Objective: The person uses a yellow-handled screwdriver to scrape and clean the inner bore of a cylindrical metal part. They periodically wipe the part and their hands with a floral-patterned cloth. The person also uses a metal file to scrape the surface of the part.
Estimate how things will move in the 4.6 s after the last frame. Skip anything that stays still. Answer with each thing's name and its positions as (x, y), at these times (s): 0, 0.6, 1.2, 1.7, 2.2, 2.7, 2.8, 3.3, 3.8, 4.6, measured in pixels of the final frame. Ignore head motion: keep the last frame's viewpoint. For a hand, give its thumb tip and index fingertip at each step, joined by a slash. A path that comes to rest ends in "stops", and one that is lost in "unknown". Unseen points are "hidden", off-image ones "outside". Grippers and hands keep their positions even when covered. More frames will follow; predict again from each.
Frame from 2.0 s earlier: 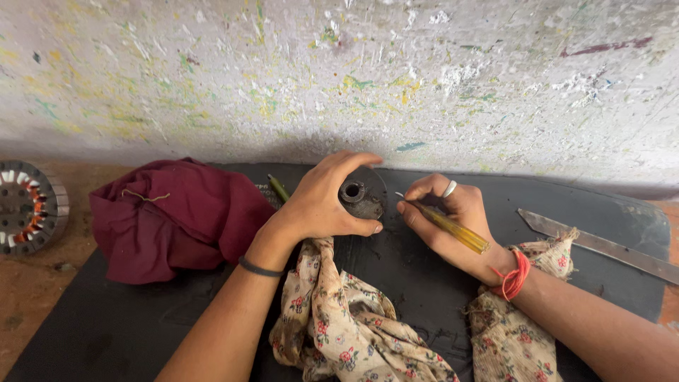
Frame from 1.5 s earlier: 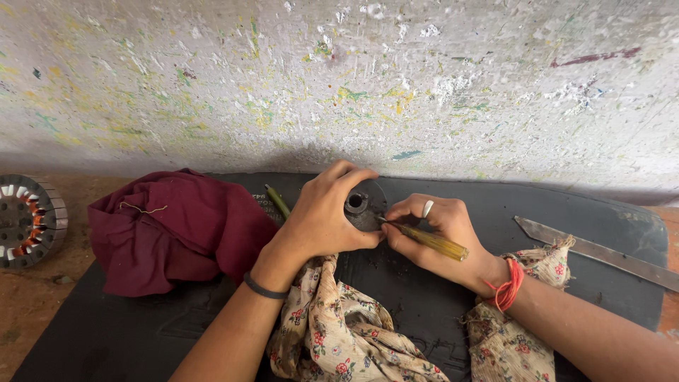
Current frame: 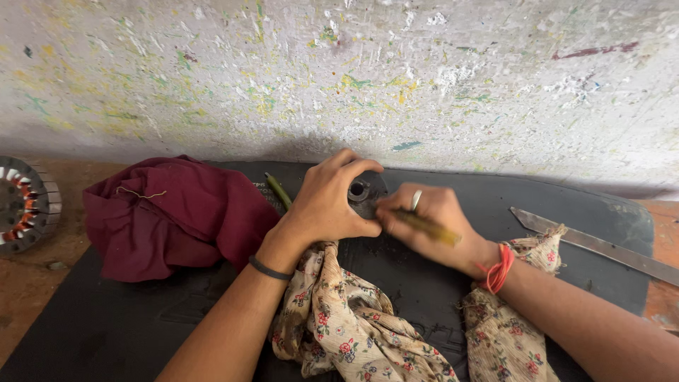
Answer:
right hand: (381, 216)/(377, 206) (383, 207)/(382, 198) (376, 217)/(373, 205) (386, 223)/(384, 213) (390, 217)/(389, 209) (392, 214)/(389, 207) (390, 220)/(392, 213) (390, 214)/(394, 208) (387, 223)/(389, 215) (391, 213)/(395, 210)

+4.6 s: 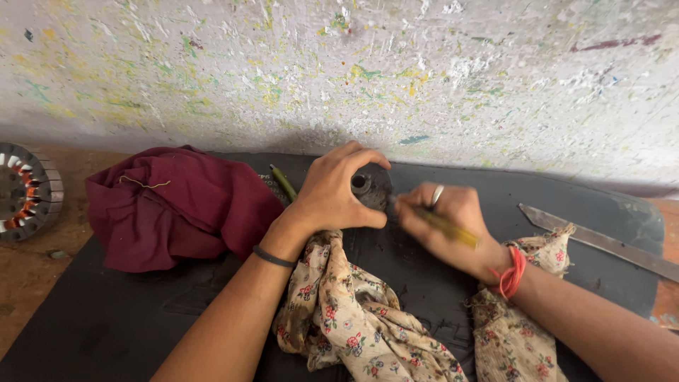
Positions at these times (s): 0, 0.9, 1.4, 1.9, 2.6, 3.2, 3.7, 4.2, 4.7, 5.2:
yellow-handled screwdriver: (440, 223) (454, 210) (454, 203) (459, 209) (442, 224) (456, 197) (434, 165) (429, 165) (431, 166) (428, 175)
round metal part with central bore: (367, 189) (353, 195) (363, 204) (365, 211) (374, 207) (373, 209) (377, 213) stops
left hand: (376, 213)/(381, 169) (366, 162)/(357, 160) (360, 167)/(349, 176) (361, 169)/(354, 165) (402, 227)/(375, 184) (389, 241)/(386, 171) (393, 249)/(391, 190) (402, 241)/(393, 193) (397, 237)/(391, 199) (397, 240)/(393, 203)
right hand: (398, 208)/(402, 204) (410, 190)/(414, 189) (415, 189)/(421, 183) (415, 192)/(420, 186) (410, 208)/(409, 198) (419, 200)/(418, 187) (412, 186)/(414, 193) (407, 185)/(406, 195) (411, 185)/(407, 197) (405, 197)/(403, 202)

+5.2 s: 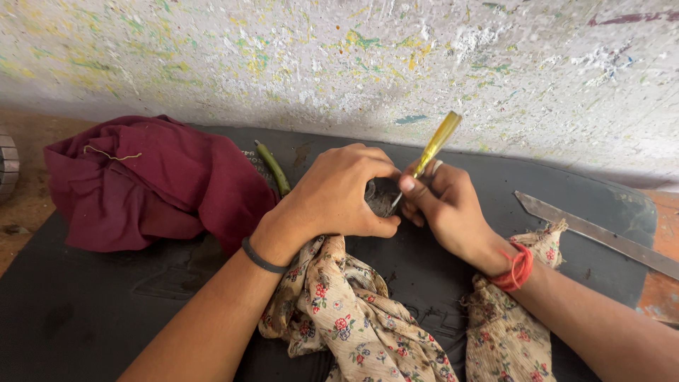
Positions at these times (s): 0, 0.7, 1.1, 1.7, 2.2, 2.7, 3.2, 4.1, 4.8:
yellow-handled screwdriver: (430, 155) (431, 154) (433, 149) (435, 156) (432, 156) (452, 151) (460, 220) (444, 247) (453, 232)
round metal part with central bore: (378, 196) (379, 195) (380, 197) (379, 197) (377, 196) (376, 196) (368, 188) stops
left hand: (395, 223)/(392, 184) (395, 224)/(392, 184) (395, 223)/(387, 186) (394, 224)/(391, 185) (393, 224)/(393, 182) (392, 232)/(400, 178) (381, 218)/(385, 172) (381, 217)/(383, 178) (385, 214)/(385, 176)
right hand: (403, 178)/(401, 184) (405, 180)/(405, 181) (404, 180)/(407, 185) (404, 180)/(404, 184) (401, 183)/(401, 184) (416, 177)/(416, 176) (406, 208)/(415, 202) (394, 219)/(412, 216) (400, 211)/(416, 210)

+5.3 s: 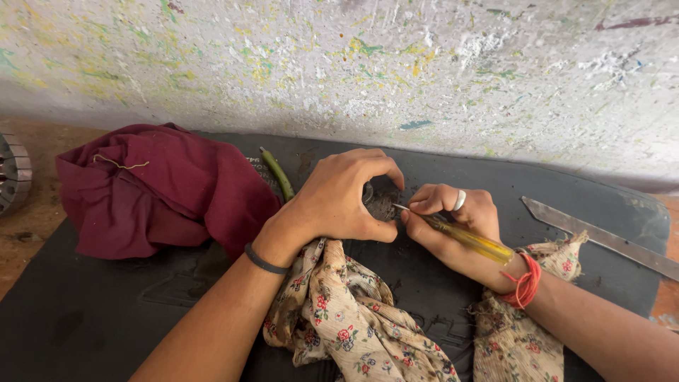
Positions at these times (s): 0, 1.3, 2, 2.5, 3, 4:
yellow-handled screwdriver: (459, 235) (463, 233) (454, 202) (453, 196) (452, 204) (467, 197)
left hand: (392, 225)/(394, 188) (394, 230)/(396, 190) (398, 232)/(398, 187) (399, 230)/(404, 171) (399, 230)/(404, 174) (394, 244)/(363, 170)
right hand: (406, 215)/(425, 217) (409, 215)/(421, 216) (407, 203)/(410, 200) (403, 199)/(405, 197) (401, 201)/(405, 202) (416, 188)/(426, 178)

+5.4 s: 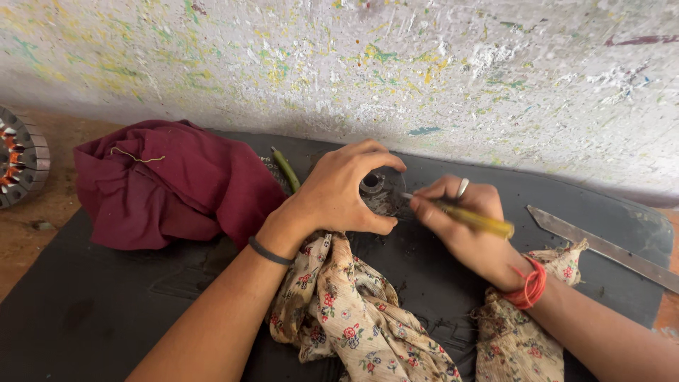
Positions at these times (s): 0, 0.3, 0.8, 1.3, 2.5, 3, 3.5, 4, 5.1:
yellow-handled screwdriver: (464, 215) (454, 228) (465, 223) (458, 223) (463, 212) (464, 218) (461, 221) (457, 227) (456, 234)
right hand: (418, 206)/(418, 202) (407, 217)/(413, 215) (415, 209)/(416, 208) (415, 209)/(420, 207) (416, 205)/(418, 208) (413, 210)/(418, 213) stops

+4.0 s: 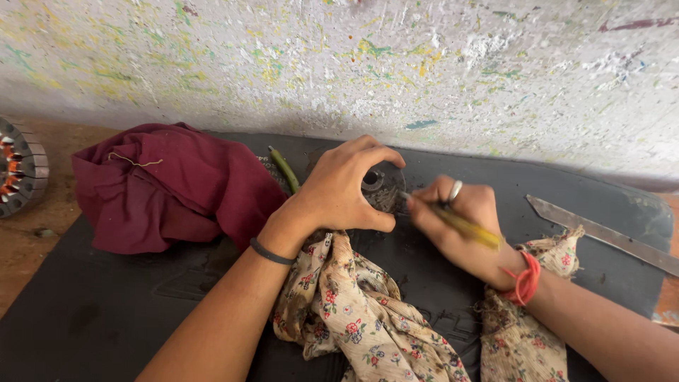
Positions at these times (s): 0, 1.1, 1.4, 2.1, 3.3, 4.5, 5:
yellow-handled screwdriver: (454, 221) (457, 227) (455, 235) (467, 236) (462, 220) (428, 297) (428, 297)
floral-patterned cloth: (523, 329) (523, 329) (523, 329) (523, 329) (523, 329) (523, 329) (571, 370)
left hand: (388, 217)/(397, 165) (388, 217)/(397, 165) (391, 215)/(395, 164) (383, 219)/(397, 160) (383, 218)/(397, 164) (391, 149)/(391, 166) (392, 175)/(396, 161)
right hand: (413, 205)/(416, 207) (412, 208)/(418, 209) (407, 217)/(415, 218) (414, 213)/(424, 215) (414, 204)/(421, 205) (420, 157)/(399, 141) (521, 274)/(501, 248)

